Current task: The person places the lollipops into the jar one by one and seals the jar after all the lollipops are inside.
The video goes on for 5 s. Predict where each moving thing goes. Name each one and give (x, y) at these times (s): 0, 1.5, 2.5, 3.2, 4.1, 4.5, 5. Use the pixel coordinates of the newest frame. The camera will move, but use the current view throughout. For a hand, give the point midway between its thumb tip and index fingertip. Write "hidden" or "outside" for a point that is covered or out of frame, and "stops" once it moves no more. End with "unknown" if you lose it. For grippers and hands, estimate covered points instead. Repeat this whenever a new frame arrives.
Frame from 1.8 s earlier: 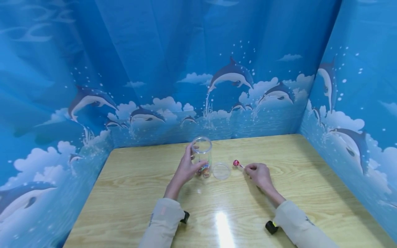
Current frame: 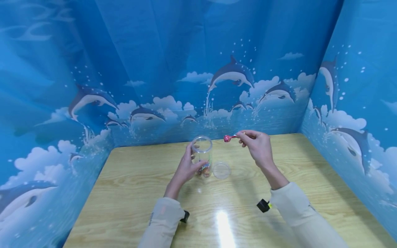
red lollipop: (228, 138) (203, 143) (202, 147) (202, 171) stops
right hand: (237, 133) (204, 134) (201, 137) (205, 136) (224, 152) (224, 164) (222, 169)

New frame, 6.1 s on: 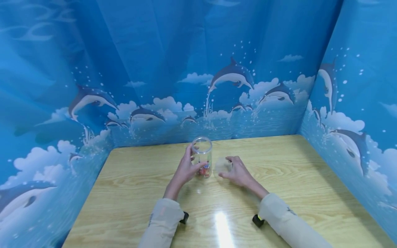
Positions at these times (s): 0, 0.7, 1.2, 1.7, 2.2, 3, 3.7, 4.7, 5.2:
translucent round jar lid: (223, 167) (219, 146) (213, 139) (210, 134) (208, 136) (202, 142) stops
right hand: (222, 166) (219, 145) (210, 138) (208, 133) (208, 134) (204, 141) (203, 144) stops

